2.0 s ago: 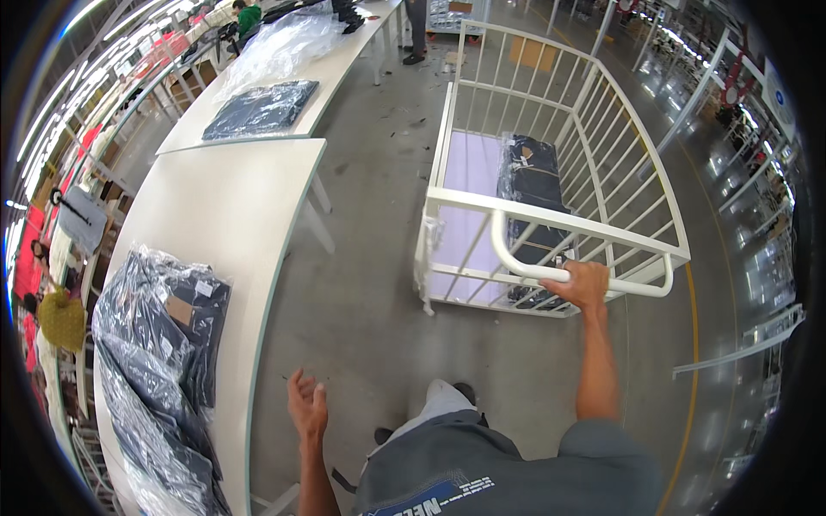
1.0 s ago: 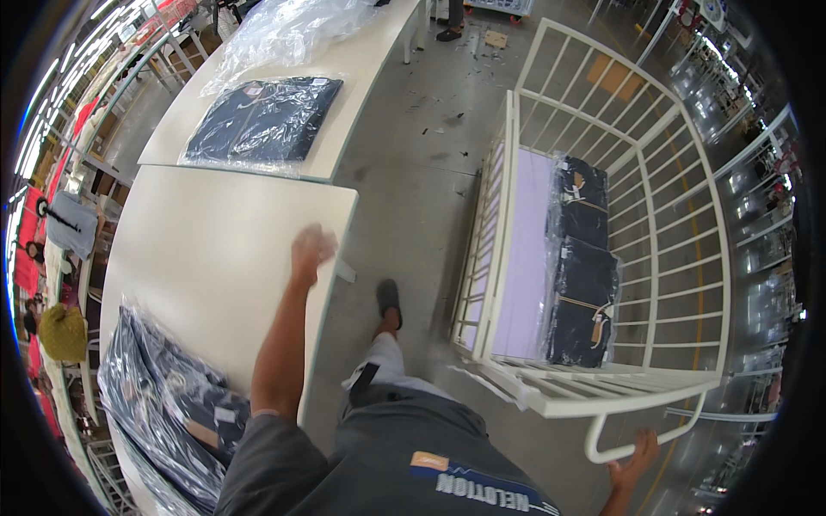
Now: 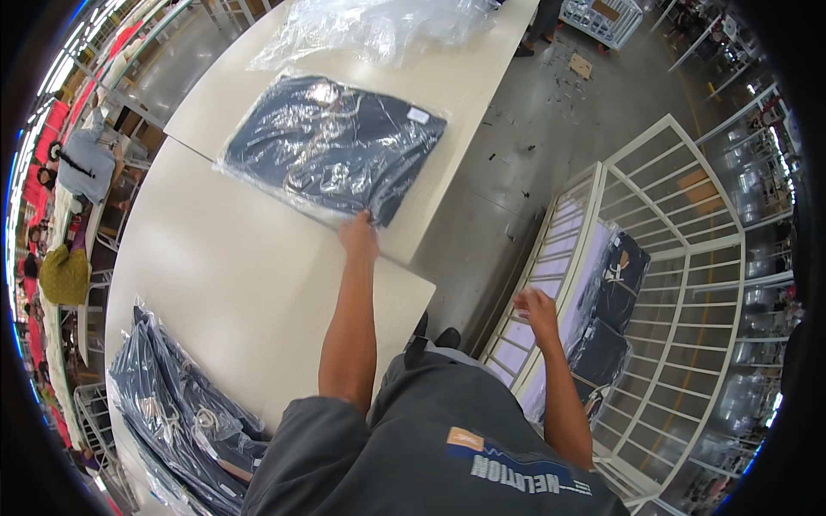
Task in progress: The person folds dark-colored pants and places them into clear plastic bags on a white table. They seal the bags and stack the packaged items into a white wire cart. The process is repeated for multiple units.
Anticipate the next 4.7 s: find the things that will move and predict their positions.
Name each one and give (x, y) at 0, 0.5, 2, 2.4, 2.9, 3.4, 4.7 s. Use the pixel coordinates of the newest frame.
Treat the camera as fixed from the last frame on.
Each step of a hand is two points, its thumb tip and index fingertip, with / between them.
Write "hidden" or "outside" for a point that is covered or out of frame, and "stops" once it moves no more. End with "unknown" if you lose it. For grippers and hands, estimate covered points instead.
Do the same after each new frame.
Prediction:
dark pants sealed in plastic: (336, 146) (385, 211) (592, 270) (592, 270) hidden hidden hidden
left hand: (367, 213)/(362, 211) (351, 283)/(369, 280) (441, 186)/(439, 196) (461, 132)/(461, 133) (456, 77)/(456, 78) (455, 51)/(454, 54) outside
right hand: (527, 287)/(518, 293) (459, 236)/(459, 237) (589, 325)/(585, 329) (549, 314)/(547, 323) (549, 35)/(547, 39) outside outside

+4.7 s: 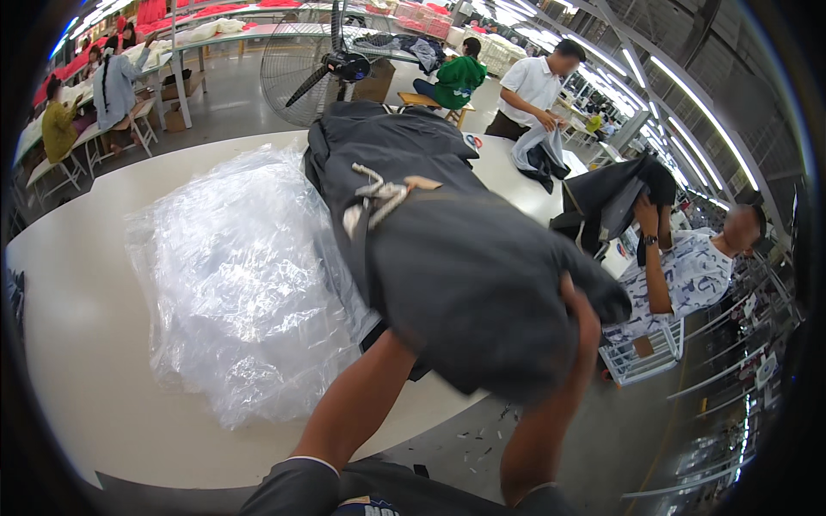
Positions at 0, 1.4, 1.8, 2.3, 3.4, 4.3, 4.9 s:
folded dark pants with tag and drawstring: (471, 284) (131, 381) stops
clear plastic bag: hidden (174, 301) (171, 301) (118, 289) (43, 338) (63, 342) (57, 334)
left hand: (429, 251)/(455, 240) (78, 363)/(88, 365) (81, 363)/(73, 357) (80, 254)/(110, 265) (42, 349)/(45, 338) (70, 393)/(59, 376) (42, 249)/(44, 239)
right hand: (554, 296)/(553, 279) (142, 475)/(147, 477) (171, 356)/(175, 362) (104, 288)/(108, 283) (128, 415)/(129, 416) (91, 314)/(95, 313) unknown

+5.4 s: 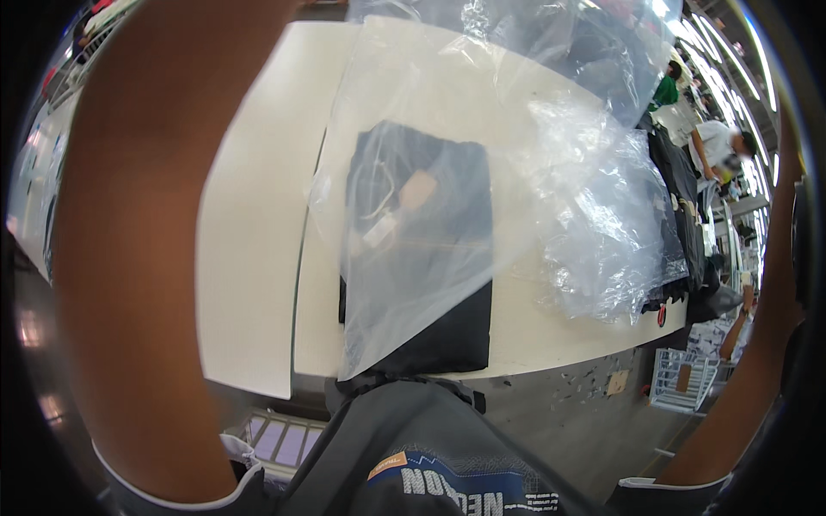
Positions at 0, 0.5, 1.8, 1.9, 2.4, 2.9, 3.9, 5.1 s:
clear plastic bag: (445, 161) outside (443, 213) (443, 214) (480, 66) (445, 81) (442, 107) (440, 207)
left hand: outside outside (398, 315)/(382, 283) (382, 314)/(368, 281) outside (386, 129)/(381, 111) (372, 184)/(362, 164) (336, 292)/(334, 275)

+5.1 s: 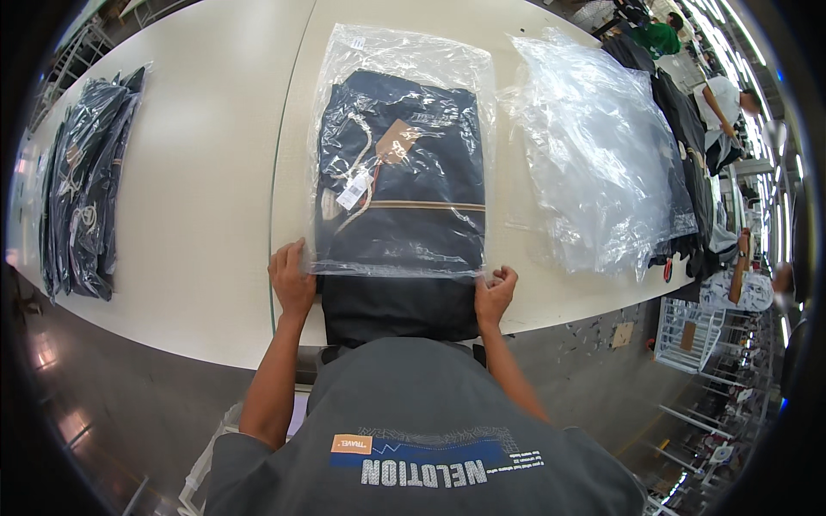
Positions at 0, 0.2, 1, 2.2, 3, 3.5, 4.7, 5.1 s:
folded dark pants with tag and drawstring: (400, 210) (400, 210) (400, 210) (391, 175) (608, 59) (391, 158) stops
clear plastic bag: (403, 152) (404, 151) (401, 203) (397, 181) (661, 67) (329, 196) (427, 182) (423, 193)
left hand: (306, 260)/(301, 243) (306, 248)/(304, 243) (330, 326)/(333, 325) (330, 267)/(323, 258) (522, 180)/(545, 171) (269, 318)/(279, 317) (295, 289)/(293, 288) (298, 299)/(295, 298)
right hand: (483, 275)/(498, 267) (483, 265)/(487, 260) (479, 315)/(476, 311) (457, 266)/(458, 266) unknown

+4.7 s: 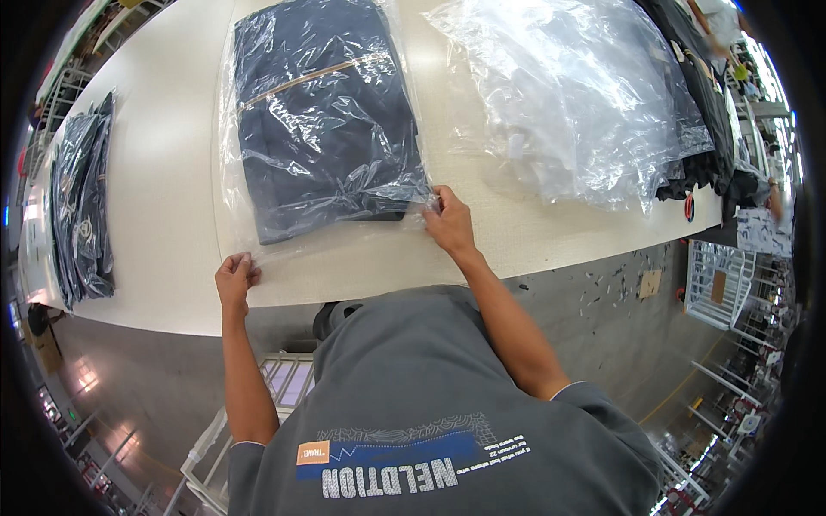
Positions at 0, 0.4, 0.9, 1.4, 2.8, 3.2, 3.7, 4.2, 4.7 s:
clear plastic bag: (329, 119) (323, 131) (331, 109) (331, 108) (347, 112) (338, 124) stops
left hand: (247, 255)/(249, 254) (250, 264)/(251, 263) (346, 248)/(347, 237) (404, 236)/(411, 216) (427, 233)/(423, 233) (387, 203)/(391, 183) (391, 213)/(394, 181) (390, 205)/(394, 178) (394, 205)/(397, 176)
right hand: (426, 210)/(432, 195) (447, 220)/(449, 216) (427, 224)/(428, 222) (430, 217)/(430, 213) (435, 231)/(437, 230) (455, 238)/(449, 227) (438, 236)/(436, 226) (450, 248)/(446, 246) (400, 242)/(401, 238)

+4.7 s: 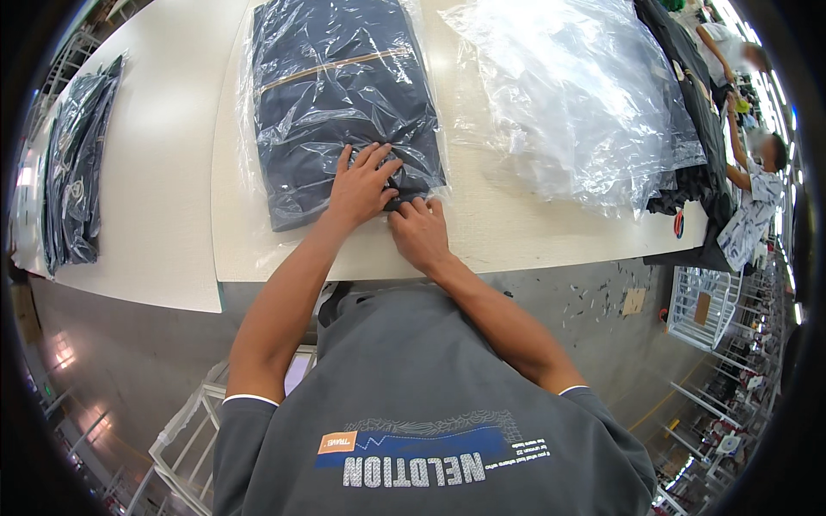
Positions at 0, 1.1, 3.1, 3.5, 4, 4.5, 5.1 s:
clear plastic bag: (346, 110) (341, 116) (343, 133) (351, 133) stops
left hand: (393, 190)/(399, 161) (361, 251)/(362, 248) (272, 271)/(265, 273) (254, 274)/(259, 277) (247, 274)/(252, 275) (256, 253)/(245, 245) (441, 251)/(437, 243)
right hand: (396, 227)/(397, 223) (407, 243)/(399, 233) (444, 236)/(452, 216) (468, 238)/(466, 241) (461, 246)/(458, 247) (461, 246)/(457, 249) (454, 252)/(447, 246)

